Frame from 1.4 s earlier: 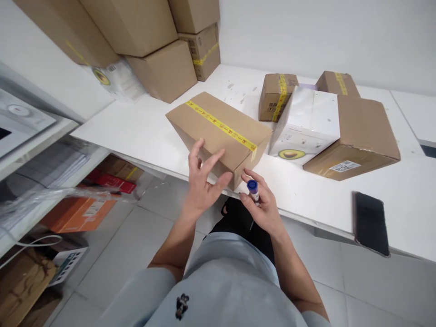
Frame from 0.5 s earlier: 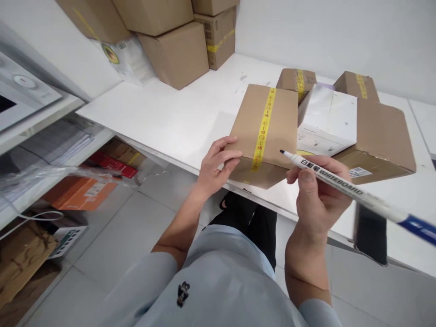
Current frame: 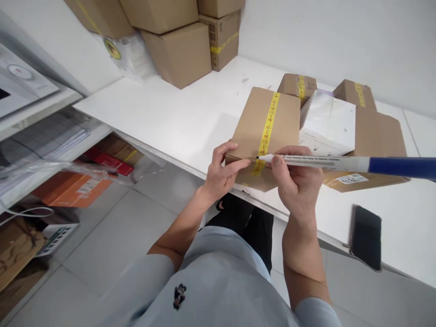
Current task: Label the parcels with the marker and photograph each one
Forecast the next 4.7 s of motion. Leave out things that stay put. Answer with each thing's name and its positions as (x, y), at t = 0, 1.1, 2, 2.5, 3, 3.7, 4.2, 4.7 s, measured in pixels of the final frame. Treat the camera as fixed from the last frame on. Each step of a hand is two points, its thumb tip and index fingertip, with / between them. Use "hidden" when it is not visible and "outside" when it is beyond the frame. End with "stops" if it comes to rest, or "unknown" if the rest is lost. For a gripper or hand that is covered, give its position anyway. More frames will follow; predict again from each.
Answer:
plain cardboard box with yellow tape: (267, 134) (266, 136) (267, 137) (266, 135) (266, 135) (273, 131) (274, 127) (274, 125)
white marker with blue cap: (341, 163) (366, 178) (295, 192) (294, 185) stops
black smartphone: (366, 236) (366, 236) (366, 236) (367, 226) (342, 233) (287, 195) (289, 188) (284, 184)
left hand: (238, 165)/(250, 165) (238, 165)/(247, 163) (240, 163)/(248, 158) (241, 165)/(250, 160) (241, 165)/(250, 160) (254, 172)/(258, 160) (252, 169)/(257, 161) (250, 169)/(254, 161)
right hand: (274, 157)/(271, 157) (332, 166)/(325, 171) (301, 188)/(304, 193) (343, 227)/(376, 243) (334, 229)/(359, 225) (256, 201)/(320, 183) (255, 195)/(321, 177) (255, 191)/(317, 172)

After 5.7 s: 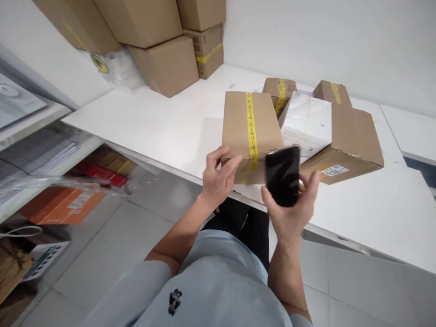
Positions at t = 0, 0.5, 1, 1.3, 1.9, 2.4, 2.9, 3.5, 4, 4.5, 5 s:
plain cardboard box with yellow tape: (251, 134) (246, 131) (246, 133) (238, 132) (249, 132) (212, 100) (228, 85) stops
black smartphone: (282, 176) (362, 222) (363, 230) stops
left hand: (234, 165)/(242, 158) (226, 156)/(232, 149) (227, 156)/(232, 149) (218, 154)/(220, 145) (226, 151)/(227, 140) (210, 117)/(199, 97) (220, 97)/(215, 76) (273, 110)/(281, 93) (295, 84)/(276, 83) (297, 98)/(281, 82) (276, 112)/(270, 86)
right hand: (264, 188)/(320, 169) (338, 217)/(380, 218) (321, 197)/(335, 195) (246, 171)/(256, 160) (252, 169)/(256, 166) (223, 146)/(226, 135) (265, 166)/(265, 161) (290, 144)/(305, 129) (275, 135)/(289, 128) (277, 130)/(293, 126) (295, 137)/(315, 134)

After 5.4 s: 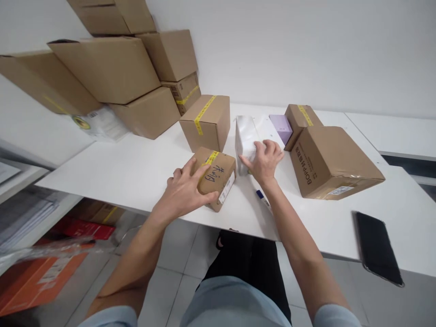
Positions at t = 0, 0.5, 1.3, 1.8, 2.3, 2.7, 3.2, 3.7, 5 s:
white marker with blue cap: (264, 202) (264, 202) (283, 183) (291, 216) (287, 219) (298, 215) (290, 220) (305, 230) (293, 223)
small cardboard box with "22" print: (214, 176) (209, 177) (237, 198) (253, 197) (259, 199) (261, 212) (254, 206) (262, 224) (255, 224)
white box with avocado picture: (255, 142) (242, 129) stops
left hand: (217, 192)/(209, 164) (204, 188)/(199, 165) (222, 189)/(216, 178) (226, 208)/(229, 189) (230, 197)/(230, 190) (218, 186)/(214, 173) (246, 242)/(235, 211) (242, 210)/(238, 188) (251, 214)/(243, 202)
right hand: (243, 154)/(256, 144) (252, 167)/(257, 162) (276, 181)/(271, 179) (278, 215)/(274, 210) (276, 215)/(269, 213) (282, 212)/(281, 204) (279, 217)/(273, 215) (285, 227)/(283, 226) (270, 217)/(283, 200)

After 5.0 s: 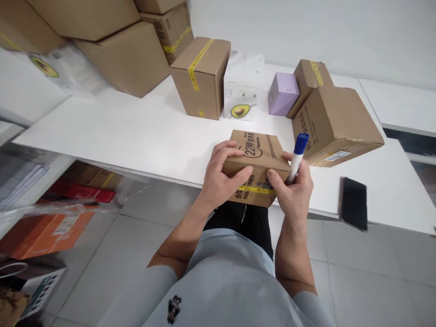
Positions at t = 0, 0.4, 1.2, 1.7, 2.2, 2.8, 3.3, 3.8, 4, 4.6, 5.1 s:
white marker with blue cap: hidden hidden (379, 213) hidden hidden hidden (297, 156) (294, 168) stops
black smartphone: (354, 203) (354, 203) (354, 203) (354, 203) (354, 203) (354, 203) (354, 203) (354, 203) (352, 195) (339, 215) (298, 187)
left hand: (249, 168)/(242, 157) (249, 166)/(243, 159) (248, 154)/(252, 149) (256, 160)/(249, 147) (255, 159)/(249, 148) (255, 156)/(249, 147) (257, 153)/(249, 144) (256, 148)/(251, 140) (257, 149)/(251, 142) (258, 146)/(250, 139) (261, 146)/(251, 140)
right hand: (268, 172)/(282, 157) (266, 169)/(281, 163) (376, 179)/(336, 173) (278, 187)/(289, 178) (281, 187)/(289, 183) (315, 189)/(314, 186) (290, 167)/(283, 156) (315, 182)/(333, 174) (336, 194)/(372, 201) (323, 214)/(340, 215) (270, 204)/(307, 184)

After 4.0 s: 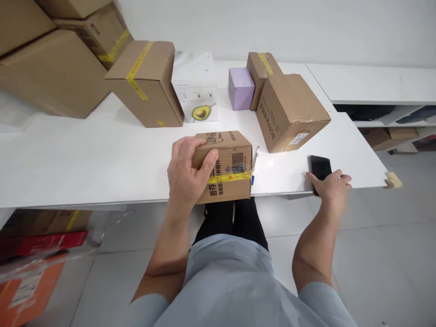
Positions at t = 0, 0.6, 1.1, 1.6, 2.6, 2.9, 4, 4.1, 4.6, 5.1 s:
black smartphone: (320, 171) (313, 192) (261, 182) (245, 170) (244, 168) (242, 168) (310, 176) (313, 182) stops
small cardboard box with "22" print: (222, 165) (226, 165) (226, 164) (217, 165) (216, 164) (216, 164) (222, 161) (221, 162) (165, 149) (141, 128)
left hand: (215, 151)/(208, 145) (215, 148)/(207, 143) (218, 148)/(208, 143) (219, 148)/(210, 143) (218, 147)/(209, 142) (217, 147)/(209, 142) (204, 146)/(203, 131) (204, 149)/(203, 134) (149, 167)/(142, 151) (135, 152)/(112, 134)
right hand: (308, 173)/(337, 172) (300, 195)/(315, 191) (241, 203)/(270, 174) (231, 189)/(260, 163) (229, 186)/(257, 160) (229, 187)/(257, 159) (298, 178)/(314, 176) (285, 177)/(292, 171) (190, 174)/(190, 159) (211, 160)/(209, 152)

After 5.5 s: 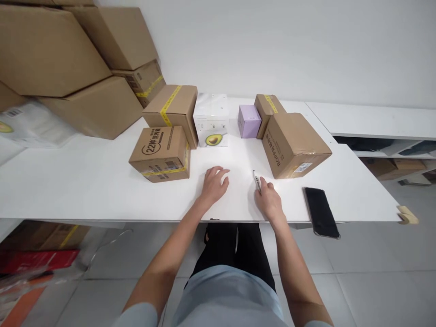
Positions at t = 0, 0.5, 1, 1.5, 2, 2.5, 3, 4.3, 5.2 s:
white marker with blue cap: (258, 183) (267, 177) (271, 176) (275, 181) (263, 175) (267, 180) (264, 181) (260, 179) (306, 192)
small purple box: (249, 121) (251, 112) (250, 114) (253, 162) (235, 186) (235, 184) (225, 181) (227, 180) (222, 177)
left hand: (224, 176)/(228, 170) (258, 124)/(261, 113) (255, 126)/(253, 118) (237, 175)/(238, 154) (222, 207)/(202, 177) (222, 202)/(207, 174) (225, 187)/(219, 170) (230, 193)/(226, 177) (236, 189)/(236, 184)
right hand: (258, 190)/(260, 179) (264, 188)/(262, 180) (265, 186)/(264, 179) (269, 186)/(271, 178) (265, 181)/(263, 175) (265, 182)/(262, 180) (258, 186)/(257, 183) (262, 181)/(260, 170) (295, 184)/(296, 182)

